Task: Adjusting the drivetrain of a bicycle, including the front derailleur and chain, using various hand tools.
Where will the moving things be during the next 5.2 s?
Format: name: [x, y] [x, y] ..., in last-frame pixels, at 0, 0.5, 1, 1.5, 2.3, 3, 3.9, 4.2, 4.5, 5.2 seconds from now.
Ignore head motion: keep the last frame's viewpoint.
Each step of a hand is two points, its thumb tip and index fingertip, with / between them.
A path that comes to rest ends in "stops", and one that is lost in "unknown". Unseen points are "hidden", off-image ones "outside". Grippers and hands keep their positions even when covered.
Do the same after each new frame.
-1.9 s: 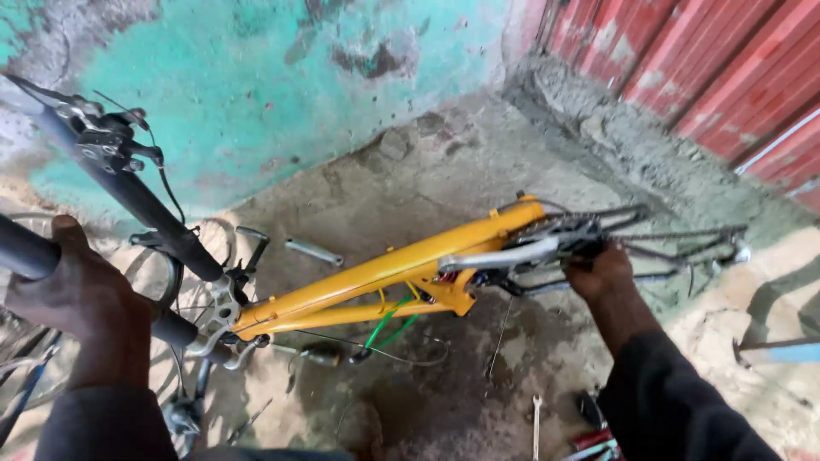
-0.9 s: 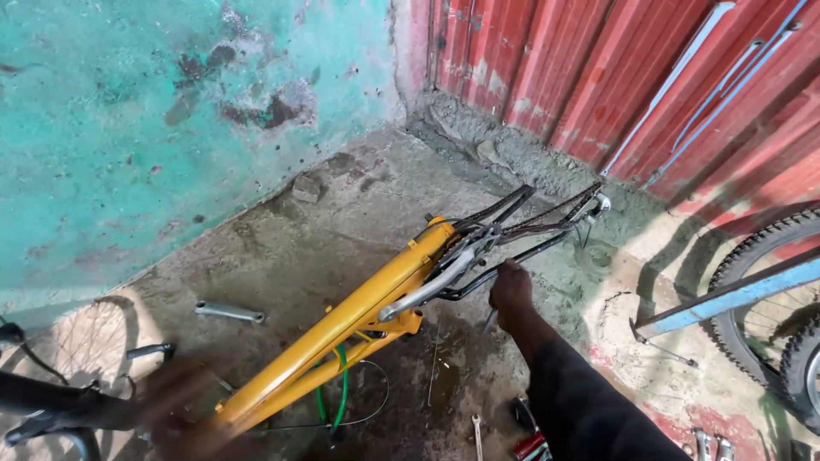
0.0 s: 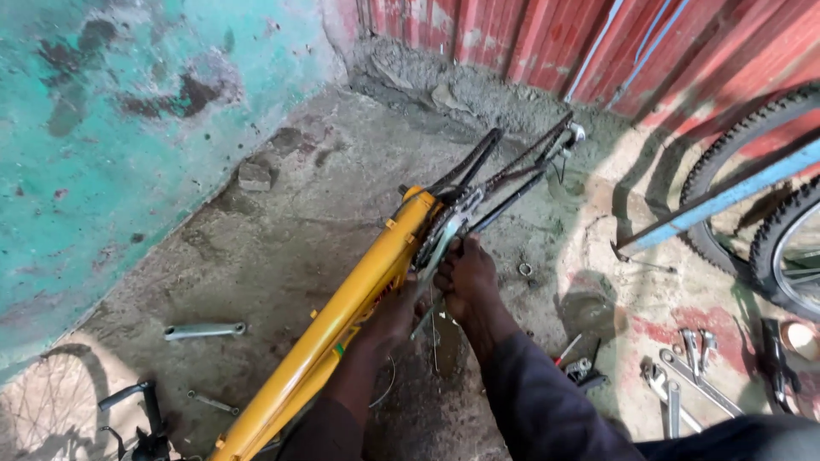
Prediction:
large L-shaped hex key: [432, 305] [454, 267] [456, 268] [457, 265] [454, 271] [455, 272] [460, 283] [455, 274] stops
left hand: [412, 277]/[430, 315] [416, 287]/[418, 319] [414, 283]/[412, 319] [403, 283]/[406, 317] [402, 285]/[407, 324] [405, 300]/[404, 313] [407, 287]/[406, 318] [410, 291]/[417, 305] [401, 284]/[419, 299] [402, 272]/[413, 279]
right hand: [476, 238]/[451, 248] [473, 241]/[447, 260] [447, 265]/[439, 284] [450, 276]/[425, 295] [441, 269]/[422, 287] [447, 273]/[424, 287] [461, 285]/[431, 299] [455, 279]/[433, 296] [460, 277]/[436, 287] [461, 273]/[437, 289]

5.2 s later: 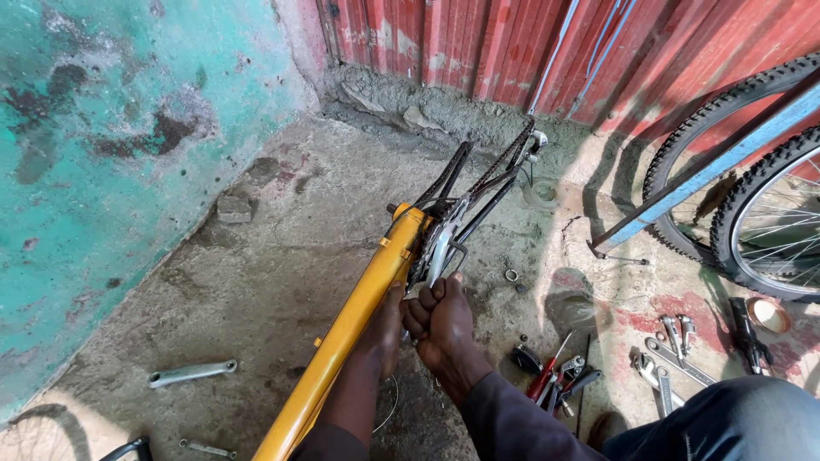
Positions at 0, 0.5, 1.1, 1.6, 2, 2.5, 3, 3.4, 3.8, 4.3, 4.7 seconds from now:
large L-shaped hex key: [452, 275] [450, 278] [446, 278] [449, 276] [445, 290] [446, 289] [446, 290] [465, 279] [470, 277] [466, 281] [429, 326]
left hand: [406, 281]/[415, 288] [406, 284]/[409, 287] [417, 278]/[432, 302] [417, 285]/[426, 309] [414, 291]/[424, 324] [432, 278]/[427, 308] [418, 274]/[420, 315] [421, 298]/[423, 316] [427, 302]/[419, 326] [418, 309]/[417, 321] [417, 311]/[410, 320]
right hand: [462, 276]/[442, 293] [457, 278]/[435, 301] [440, 269]/[419, 305] [439, 271]/[434, 303] [453, 272]/[440, 295] [458, 264]/[449, 283] [454, 261]/[447, 282] [463, 277]/[443, 293] [478, 281]/[452, 307] [475, 282]/[453, 307] [438, 299]/[428, 319]

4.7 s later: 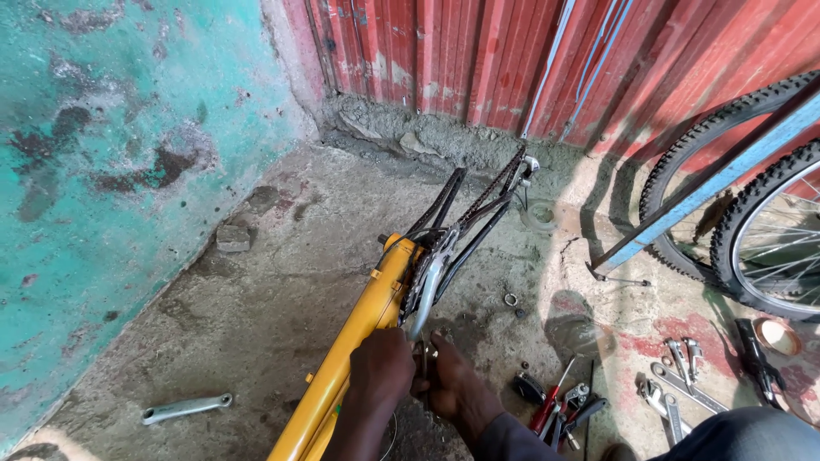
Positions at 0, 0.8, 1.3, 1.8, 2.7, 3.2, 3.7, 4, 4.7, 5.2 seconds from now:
large L-shaped hex key: [425, 359] [467, 299] [453, 286] [454, 280] [453, 296] stops
left hand: [412, 344]/[405, 353] [422, 347]/[414, 357] [420, 353]/[414, 354] [415, 358]/[412, 351] [420, 327]/[419, 352] [411, 329]/[423, 341] [407, 322]/[414, 333] [407, 328]/[416, 323] [404, 355]/[412, 346] [411, 353]/[417, 338]
right hand: [434, 330]/[424, 351] [475, 301]/[460, 330] [459, 282]/[450, 301] [458, 276]/[449, 287] [457, 302]/[442, 311] [452, 301]/[417, 306] [454, 306]/[436, 321] [454, 299]/[424, 326] [448, 303]/[414, 335] [452, 302]/[416, 337]

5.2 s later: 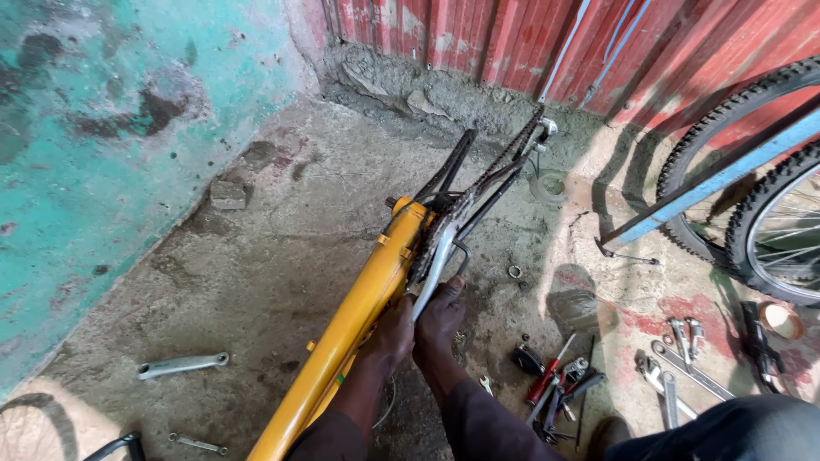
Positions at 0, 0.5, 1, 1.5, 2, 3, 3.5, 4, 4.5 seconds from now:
large L-shaped hex key: [460, 269] [462, 272] [463, 272] [465, 266] [465, 280] [456, 266] [452, 261] [439, 320] [436, 322]
left hand: [416, 323]/[422, 307] [415, 320]/[418, 291] [411, 285]/[419, 301] [418, 285]/[428, 346] [419, 289]/[423, 334] [423, 314]/[417, 316] [417, 301]/[402, 298] [423, 305]/[433, 315] [440, 307]/[434, 329]
right hand: [463, 272]/[424, 307] [466, 281]/[433, 311] [465, 281]/[435, 286] [468, 276]/[443, 299] [481, 269]/[453, 286] [469, 245]/[446, 269] [470, 242]/[445, 261] [479, 246]/[453, 263] [477, 252]/[461, 258]

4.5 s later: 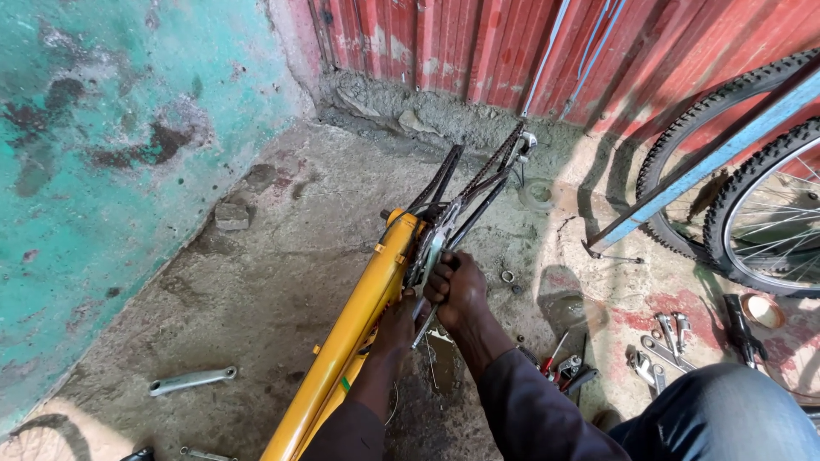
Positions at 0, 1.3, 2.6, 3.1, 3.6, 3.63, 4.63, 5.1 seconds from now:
large L-shaped hex key: [428, 318] [492, 283] [487, 232] [477, 231] [472, 229] [472, 229] [463, 236] [466, 237]
left hand: [432, 305]/[428, 326] [437, 291]/[415, 299] [430, 291]/[413, 312] [433, 289]/[417, 313] [433, 289]/[416, 317] [432, 289]/[417, 317] [419, 281]/[424, 326] [422, 287]/[436, 313]
right hand: [462, 253]/[448, 259] [435, 309]/[430, 318] [545, 171]/[523, 175] [511, 178]/[501, 164] [505, 165]/[492, 156] [502, 170]/[492, 157] [497, 168]/[487, 171] [509, 161]/[494, 173]

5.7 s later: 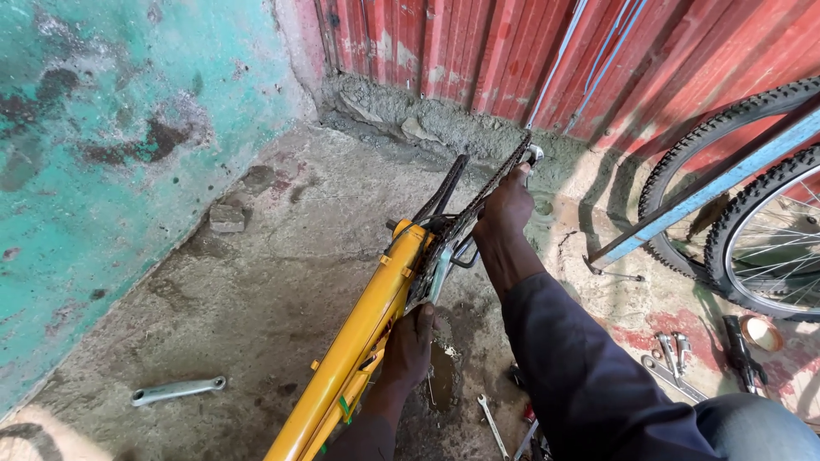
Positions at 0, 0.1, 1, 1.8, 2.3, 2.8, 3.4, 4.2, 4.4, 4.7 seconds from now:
yellow bicycle frame with crank and chain: [386, 284] [387, 283] [387, 284] [385, 288] [391, 283] [387, 286] [385, 276] [372, 314] [379, 287] [377, 295]
large L-shaped hex key: [473, 256] [472, 256] [522, 267] [518, 349] [519, 316] [475, 301] [447, 321] [457, 257] [458, 256] [460, 251]
left hand: [425, 306]/[438, 329] [426, 307]/[438, 330] [427, 303]/[436, 339] [431, 303]/[424, 357] [432, 295]/[442, 336] [428, 306]/[433, 318] [426, 287]/[428, 325] [414, 344]/[418, 343] [428, 302]/[422, 335] [425, 332]/[423, 327]
right hand: [527, 168]/[496, 185] [524, 168]/[493, 184] [538, 246]/[535, 227] [553, 376]/[533, 367] [524, 256]/[522, 300] [471, 272]/[457, 286] [459, 260]/[448, 274] [466, 252]/[443, 267] [454, 261]/[432, 276] [458, 256]/[441, 272]

